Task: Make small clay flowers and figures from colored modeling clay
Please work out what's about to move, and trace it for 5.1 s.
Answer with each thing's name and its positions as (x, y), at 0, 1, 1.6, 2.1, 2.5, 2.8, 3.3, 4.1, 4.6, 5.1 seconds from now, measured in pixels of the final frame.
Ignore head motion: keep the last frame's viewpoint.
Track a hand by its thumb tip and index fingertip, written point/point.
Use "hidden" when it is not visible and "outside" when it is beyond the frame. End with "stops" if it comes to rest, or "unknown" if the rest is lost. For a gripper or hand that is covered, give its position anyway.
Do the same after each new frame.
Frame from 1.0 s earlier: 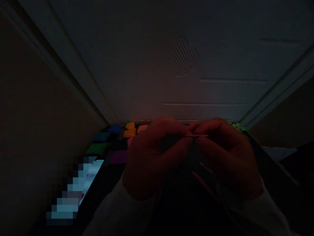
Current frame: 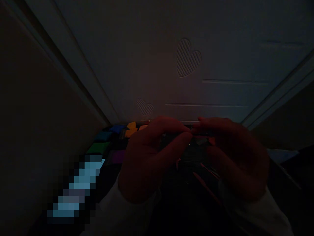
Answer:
thin pink and black clay piece: (193, 133) (199, 132) (199, 133) (198, 134) (198, 135) (198, 136) (190, 127) (192, 132) stops
left hand: (187, 139)/(192, 132) (190, 141)/(192, 134) (189, 141)/(192, 135) (190, 142)/(194, 137) (188, 142)/(194, 136) (193, 144)/(196, 139) (185, 129)/(186, 130) (188, 130)/(190, 127) (190, 135)/(191, 131) (189, 133)/(189, 129)
right hand: (203, 150)/(204, 125) (205, 139)/(203, 131) (202, 139)/(200, 132) (205, 138)/(203, 133) (203, 138)/(202, 135) (202, 137)/(201, 135) (200, 139)/(195, 132) (194, 141)/(192, 137) (196, 144)/(192, 141) (192, 146)/(189, 138)

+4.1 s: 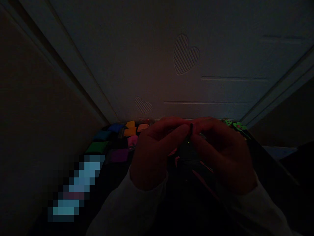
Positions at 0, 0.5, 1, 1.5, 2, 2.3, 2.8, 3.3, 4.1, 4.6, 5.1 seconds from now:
thin pink and black clay piece: (192, 130) (193, 130) (192, 130) (191, 132) (189, 131) (187, 128) (186, 128) (190, 129) (192, 130) (194, 129) (196, 127)
left hand: (188, 128)/(190, 124) (189, 133)/(191, 129) (188, 131)/(189, 127) (189, 132)/(189, 131) (186, 129)/(185, 126) (184, 127)/(183, 119) (181, 127)/(180, 120) (184, 132)/(182, 120) (191, 133)/(191, 127) (192, 135)/(193, 128) (193, 133)/(194, 128)
right hand: (194, 139)/(192, 135) (195, 141)/(192, 139) (192, 143)/(188, 135) (192, 144)/(190, 143) (191, 145)/(188, 141) (189, 139)/(186, 134) (191, 135)/(187, 128) (198, 136)/(192, 127) (198, 137)/(195, 127) (198, 135)/(194, 129) (199, 134)/(196, 129)

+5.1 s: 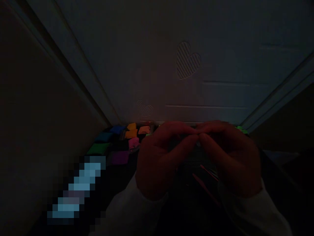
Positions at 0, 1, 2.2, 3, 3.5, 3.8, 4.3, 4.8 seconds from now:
thin pink and black clay piece: (198, 133) (182, 203) (178, 205) (182, 197) (223, 160) (203, 150) (200, 145) (206, 146)
left hand: (195, 139)/(196, 135) (174, 197)/(173, 184) (174, 205)/(174, 202) (176, 197)/(174, 192) (209, 157)/(211, 153) (200, 156)/(200, 147) (199, 151)/(199, 144) (205, 150)/(210, 142)
right hand: (201, 140)/(198, 135) (189, 203)/(187, 203) (181, 207)/(182, 206) (191, 196)/(187, 195) (248, 165)/(242, 157) (227, 162)/(225, 155) (225, 150)/(216, 142) (229, 161)/(215, 141)

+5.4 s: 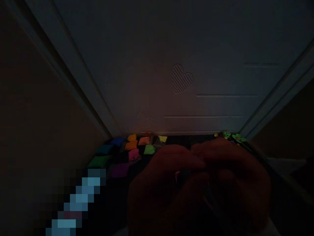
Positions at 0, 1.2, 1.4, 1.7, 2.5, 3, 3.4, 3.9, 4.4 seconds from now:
thin pink and black clay piece: (204, 169) hidden hidden hidden hidden (205, 166) (198, 156) (198, 159) (202, 161)
right hand: (219, 177)/(205, 158) (216, 193)/(204, 173) unknown

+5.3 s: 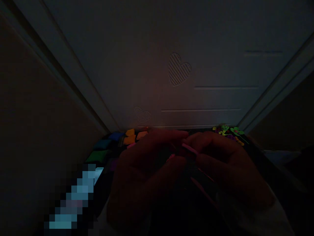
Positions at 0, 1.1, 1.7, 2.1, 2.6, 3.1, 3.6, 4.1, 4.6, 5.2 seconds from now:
thin pink and black clay piece: (190, 148) (187, 142) (190, 142) (187, 139) (189, 140) (187, 139) stops
left hand: (185, 158)/(188, 137) (185, 149)/(189, 142) (187, 148)/(191, 143) (186, 144)/(190, 139) (192, 146)/(193, 140) (189, 143)/(193, 140) (190, 143)/(191, 138) (191, 141)/(192, 138) (192, 140)/(193, 136) (189, 144)/(191, 139)
right hand: (192, 161)/(189, 157) (191, 151)/(187, 145) (194, 149)/(192, 145) (194, 150)/(192, 142) (194, 150)/(191, 144) (194, 148)/(193, 144) (195, 146)/(192, 144) (193, 145)/(192, 142) (194, 142)/(194, 140) (199, 146)/(194, 141)

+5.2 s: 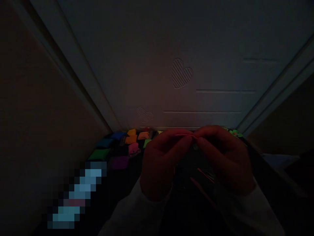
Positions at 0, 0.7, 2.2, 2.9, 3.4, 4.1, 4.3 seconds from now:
right hand: (199, 142)/(195, 138) (196, 148)/(193, 141) stops

